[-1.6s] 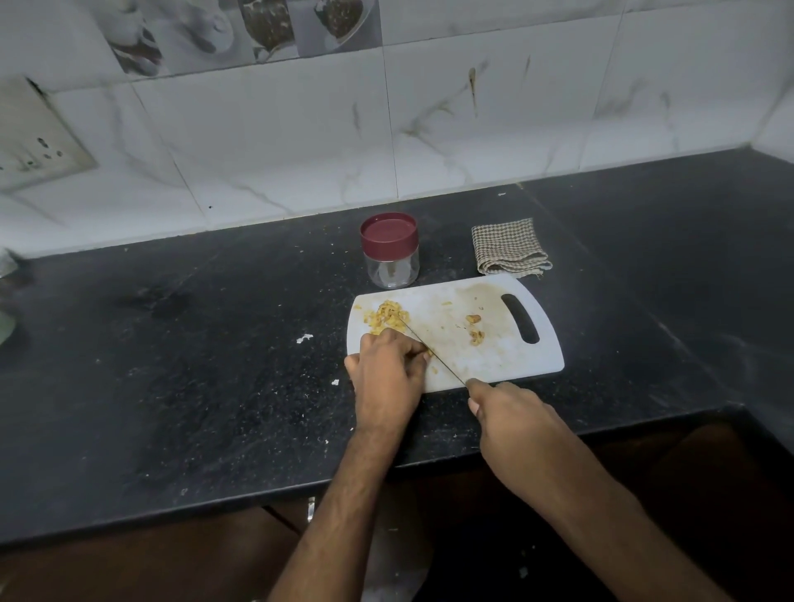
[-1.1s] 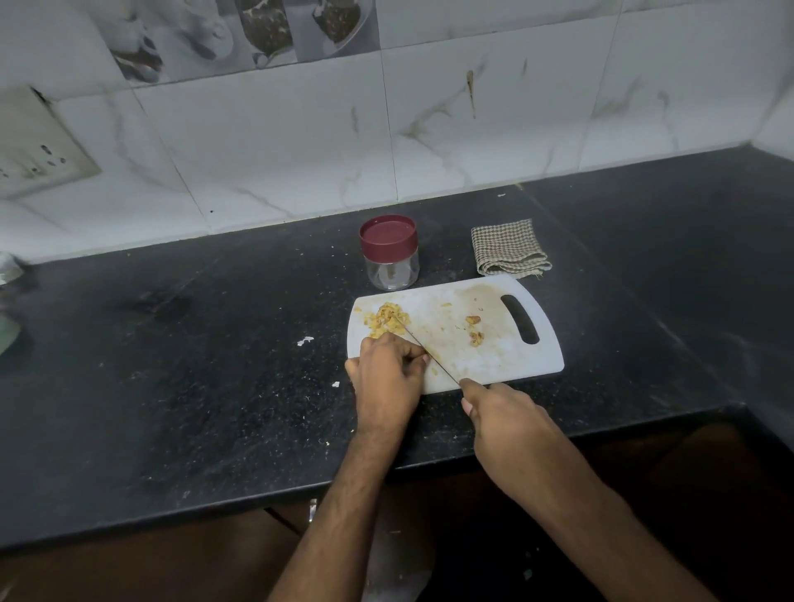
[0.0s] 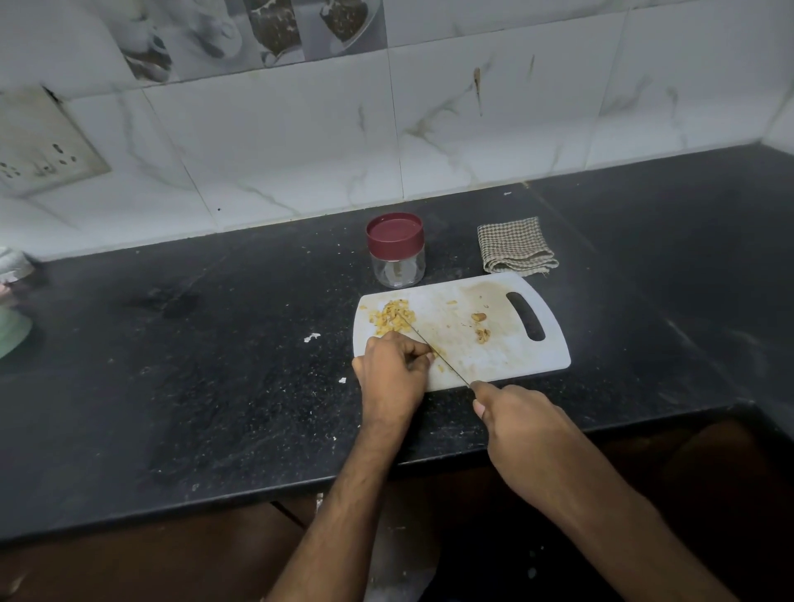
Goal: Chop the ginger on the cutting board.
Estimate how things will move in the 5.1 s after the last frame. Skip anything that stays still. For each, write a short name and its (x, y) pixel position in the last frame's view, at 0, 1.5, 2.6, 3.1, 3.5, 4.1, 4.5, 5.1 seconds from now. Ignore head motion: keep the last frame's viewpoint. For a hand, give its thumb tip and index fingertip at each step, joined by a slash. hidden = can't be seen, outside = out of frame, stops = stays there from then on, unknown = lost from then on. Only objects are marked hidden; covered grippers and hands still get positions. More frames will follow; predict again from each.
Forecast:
right hand: (489, 407)/(470, 397) (494, 410)/(468, 395) (480, 396)/(464, 392) (485, 401)/(472, 401) (481, 398)/(468, 394) (486, 388)/(481, 408) (481, 395)/(475, 409) (475, 404)/(466, 411)

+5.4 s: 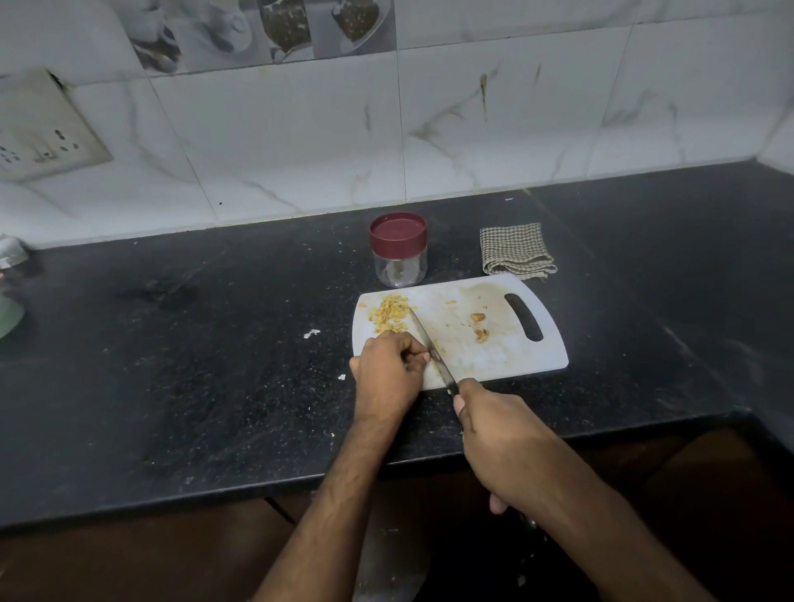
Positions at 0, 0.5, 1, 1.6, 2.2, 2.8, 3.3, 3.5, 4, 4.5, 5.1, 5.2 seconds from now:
kitchen knife with black handle: (447, 379) (441, 373) (464, 363) (485, 391) (497, 386) (504, 386) (510, 368) (502, 372) (495, 377) (504, 367) (521, 342) (526, 341)
left hand: (424, 353)/(426, 359) (425, 355)/(428, 362) (411, 353)/(413, 340) (436, 337)/(431, 323) (443, 341)/(435, 314) (413, 318)/(402, 297) (442, 344)/(437, 345) (454, 361)/(456, 358) (431, 337)/(425, 347) (461, 365)/(450, 349) (431, 338)/(430, 341) (433, 338)/(429, 334)
right hand: (465, 412)/(457, 412) (458, 408)/(446, 401) (464, 387)/(466, 367) (492, 422)/(488, 371) (514, 413)/(504, 366) (515, 417)/(507, 364) (526, 386)/(518, 362) (516, 388)/(508, 366) (509, 394)/(503, 371) (516, 388)/(513, 362) (525, 372)/(526, 348) (529, 374)/(530, 346)

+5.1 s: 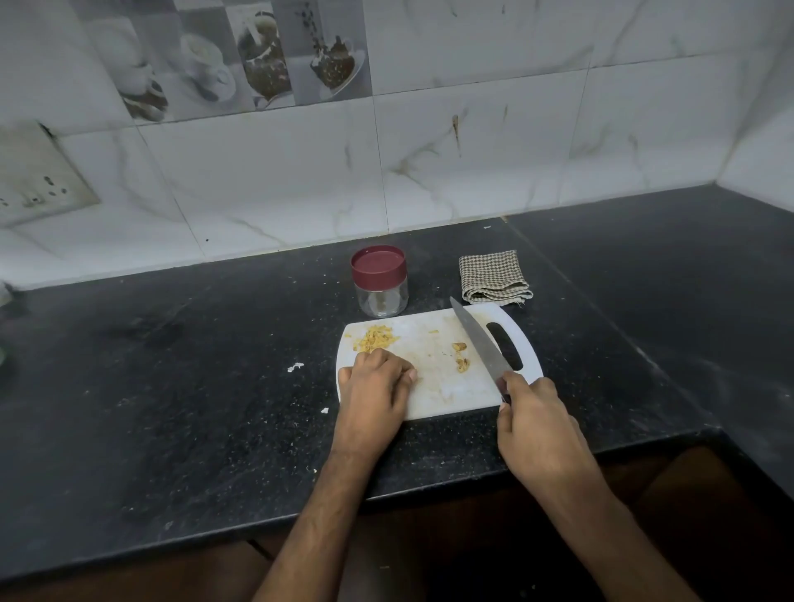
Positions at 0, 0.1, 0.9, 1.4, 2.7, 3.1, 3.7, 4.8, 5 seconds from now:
chopped ginger: (375, 338) (375, 338) (375, 338) (375, 338) (369, 346) (367, 349) (370, 348) (373, 361) (376, 361)
left hand: (411, 368)/(411, 370) (413, 368)/(409, 364) (411, 369)/(404, 357) (365, 327)/(354, 314) (353, 323)/(352, 321) (358, 338)/(366, 329) (331, 306)/(361, 306) (339, 361)/(342, 338) (358, 375)/(349, 351)
right hand: (502, 399)/(502, 375) (506, 401)/(507, 373) (494, 389)/(502, 364) (395, 346)/(428, 321) (399, 334)/(374, 316) (384, 333)/(367, 310) (403, 321)/(387, 308) (414, 369)/(398, 332) (417, 357)/(411, 328)

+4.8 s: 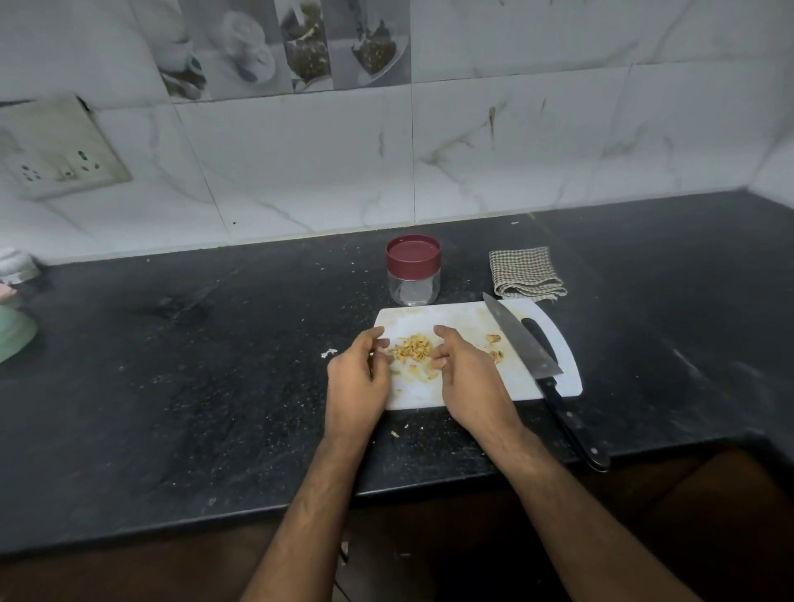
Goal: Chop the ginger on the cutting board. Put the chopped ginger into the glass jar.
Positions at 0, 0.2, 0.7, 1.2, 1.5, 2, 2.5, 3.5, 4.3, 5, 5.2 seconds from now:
left hand: (377, 348)/(380, 326) (396, 363)/(386, 340) (407, 353)/(399, 335) (392, 339)/(387, 327) (391, 339)/(388, 324) (408, 348)/(414, 342) (471, 357)/(472, 343) (380, 353)/(381, 344) (391, 360)/(375, 339) (397, 295)/(373, 272) (407, 270)/(385, 244)
right hand: (452, 360)/(436, 322) (456, 349)/(450, 319) (441, 332)/(435, 319) (453, 335)/(445, 328) (437, 341)/(430, 333) (472, 355)/(464, 343) (497, 376)/(487, 363) (475, 378)/(462, 367) (458, 369)/(452, 369) (452, 311)/(454, 293) (436, 277)/(440, 241)

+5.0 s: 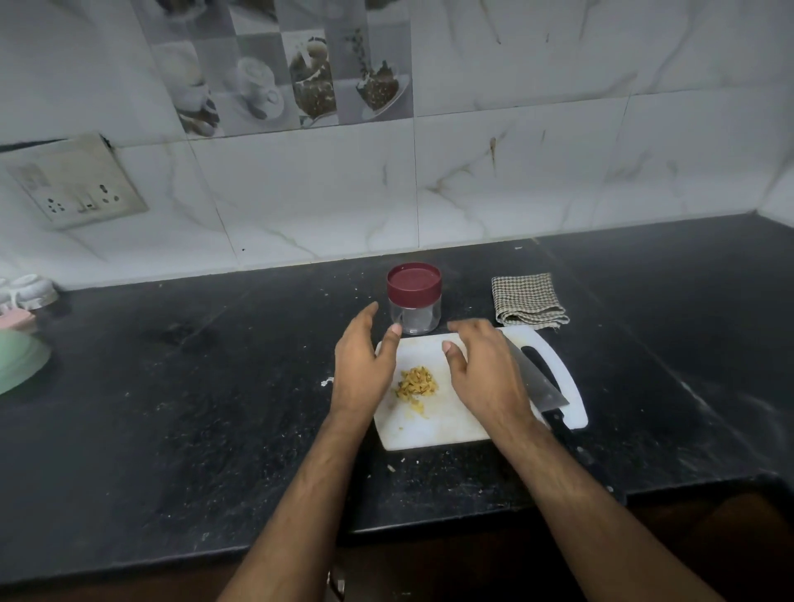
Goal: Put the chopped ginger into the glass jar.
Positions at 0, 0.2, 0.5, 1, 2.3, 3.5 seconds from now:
clear glass jar: (416, 314) (416, 314) (413, 313) (402, 320) (319, 431) (347, 448)
maroon jar lid: (414, 283) (414, 283) (413, 280) (401, 281) (314, 392) hidden
left hand: (396, 324)/(372, 301) (406, 299)/(385, 273) (414, 312)/(396, 280) (423, 339)/(381, 283) (355, 408)/(304, 381) (382, 427)/(314, 387)
right hand: (450, 340)/(453, 322) (435, 306)/(439, 270) (427, 299)/(420, 285) (414, 307)/(413, 296) (286, 410)/(331, 349) unknown

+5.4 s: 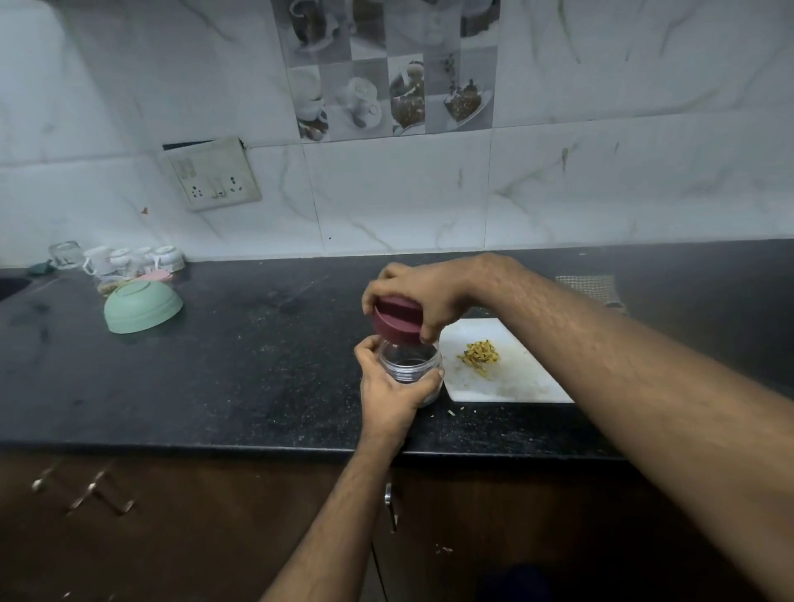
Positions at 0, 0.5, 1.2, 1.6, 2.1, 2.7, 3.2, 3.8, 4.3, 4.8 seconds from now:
clear glass jar: (409, 370) (399, 332) (408, 315) (406, 309) (410, 317) stops
maroon jar lid: (399, 320) (456, 288) (460, 287) (455, 297) (461, 299) stops
left hand: (443, 373)/(387, 339) (428, 337)/(379, 304) (436, 318)/(383, 288) (434, 308)/(383, 280) (441, 323)/(415, 292) (474, 363)/(454, 322) (467, 365)/(446, 328) (476, 364)/(450, 325) (446, 356)/(442, 324) (481, 364)/(462, 330)
right hand: (421, 341)/(367, 305) (434, 302)/(463, 255) (448, 303)/(473, 291) (450, 311)/(465, 308) (478, 310)/(478, 310) (511, 343)/(504, 328) (491, 349)/(481, 319) (500, 345)/(490, 319) (472, 356)/(473, 323) (509, 338)/(500, 337)

